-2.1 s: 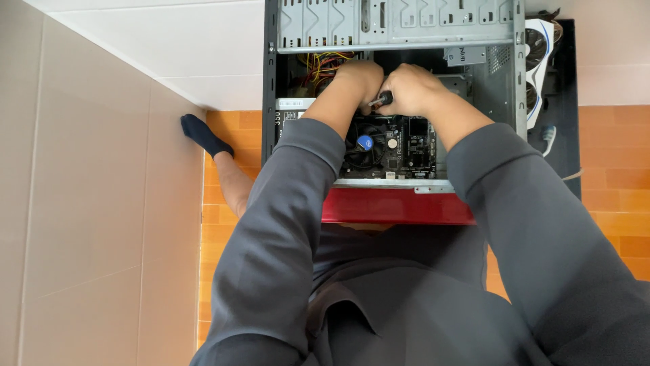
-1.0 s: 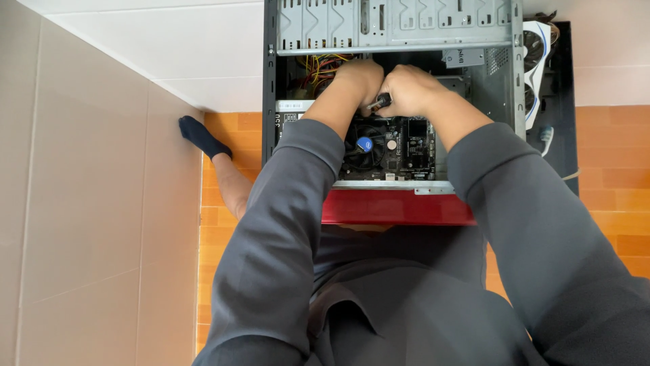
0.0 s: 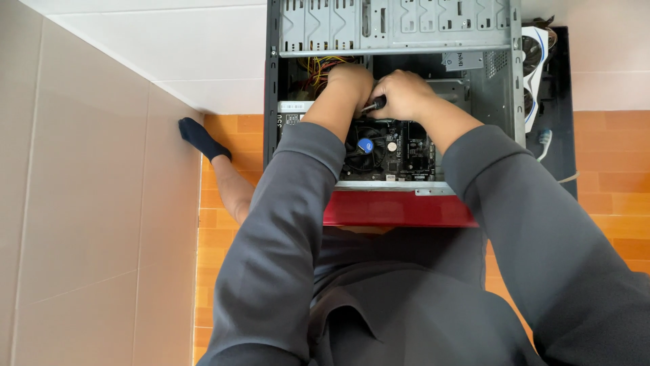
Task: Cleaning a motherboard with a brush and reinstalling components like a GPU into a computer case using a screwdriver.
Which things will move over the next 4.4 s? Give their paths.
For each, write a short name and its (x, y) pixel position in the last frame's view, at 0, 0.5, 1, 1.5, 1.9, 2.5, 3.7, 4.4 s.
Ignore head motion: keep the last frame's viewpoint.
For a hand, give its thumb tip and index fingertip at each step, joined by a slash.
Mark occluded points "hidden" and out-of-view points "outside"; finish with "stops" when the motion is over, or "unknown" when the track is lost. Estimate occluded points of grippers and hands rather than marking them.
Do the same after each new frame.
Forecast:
black-handled screwdriver: (377, 104) (375, 103) (374, 103) (408, 87) (408, 87) (388, 102) hidden hidden
left hand: (349, 112)/(354, 96) (351, 115)/(354, 98) (351, 114)/(355, 96) (354, 115)/(352, 101) (361, 112)/(363, 97) stops
right hand: (375, 116)/(374, 104) (377, 117)/(371, 104) (378, 116)/(370, 104) (402, 100)/(416, 94) (419, 99)/(417, 86) (389, 115)/(385, 104) (386, 112)/(382, 109) (386, 112)/(384, 110)

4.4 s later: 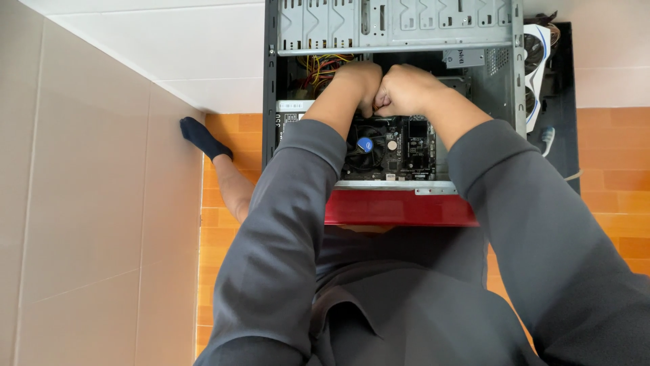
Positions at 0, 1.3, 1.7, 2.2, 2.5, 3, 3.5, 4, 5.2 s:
black-handled screwdriver: hidden hidden (378, 101) hidden hidden hidden hidden (385, 85) (400, 89)
left hand: (361, 116)/(367, 101) (350, 117)/(356, 100) (350, 117)/(355, 101) (357, 100)/(355, 92) (353, 110)/(355, 97) (349, 115)/(354, 102) (351, 117)/(356, 103) (352, 107)/(345, 98) (345, 75)/(341, 75)
right hand: (386, 111)/(384, 110) (376, 115)/(375, 108) (376, 115)/(376, 106) (374, 116)/(378, 106) (373, 116)/(380, 107) (372, 115)/(375, 109) (374, 114)/(376, 111) (375, 101)/(375, 92) (395, 102)/(407, 94)

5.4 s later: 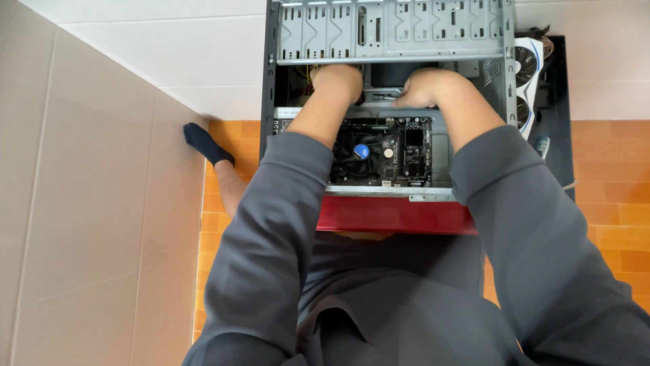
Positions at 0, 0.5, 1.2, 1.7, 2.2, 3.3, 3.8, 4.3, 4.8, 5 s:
black-handled screwdriver: (400, 96) (405, 96) (398, 97) (398, 97) (401, 99) (417, 99) (433, 95) (427, 88) (422, 93) (420, 96)
bundle of colored power cables: (309, 76) (323, 79) (325, 77) (302, 76) hidden (329, 78) stops
left hand: (348, 93)/(345, 90) (369, 94)/(362, 98) (356, 98)/(349, 100) (333, 91)/(317, 83) (324, 93)/(319, 97) (390, 115)/(375, 108) (402, 103)/(417, 82) (414, 114)/(413, 106) (409, 116)/(407, 107) (408, 119)/(407, 108)
right hand: (394, 107)/(409, 101) (402, 105)/(426, 106) (396, 105)/(420, 106) (393, 106)/(413, 106) (400, 108)/(415, 109) (440, 105)/(449, 98) (436, 99)/(443, 92) (426, 100)/(427, 89) (421, 105)/(420, 91) (420, 106)/(422, 92)

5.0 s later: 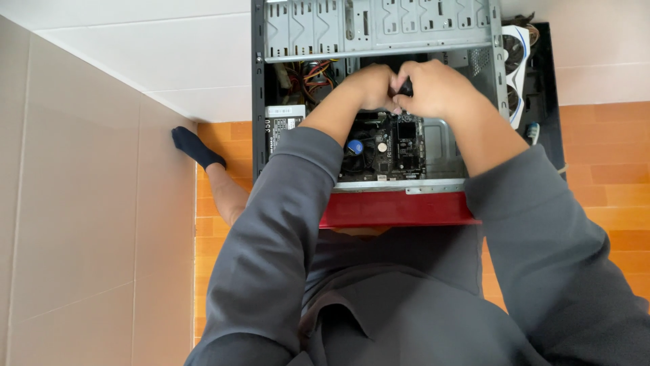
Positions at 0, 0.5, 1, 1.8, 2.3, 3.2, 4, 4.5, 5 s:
right hand: (404, 100)/(406, 86) (399, 106)/(398, 94) (408, 103)/(395, 91) stops

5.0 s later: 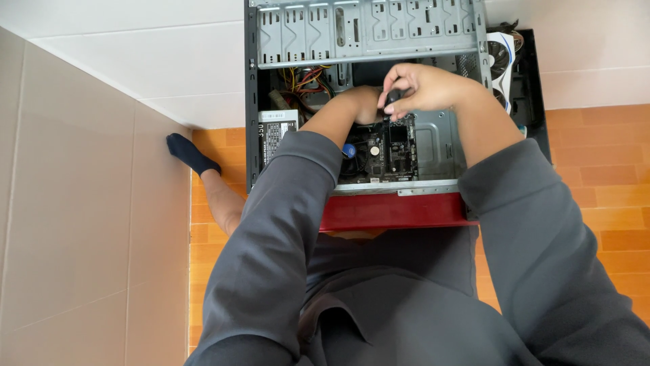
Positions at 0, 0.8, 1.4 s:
black-handled screwdriver: (391, 100) (390, 98) (390, 81)
right hand: (393, 109)/(390, 92) (397, 105)/(382, 98) (389, 84)/(382, 73)

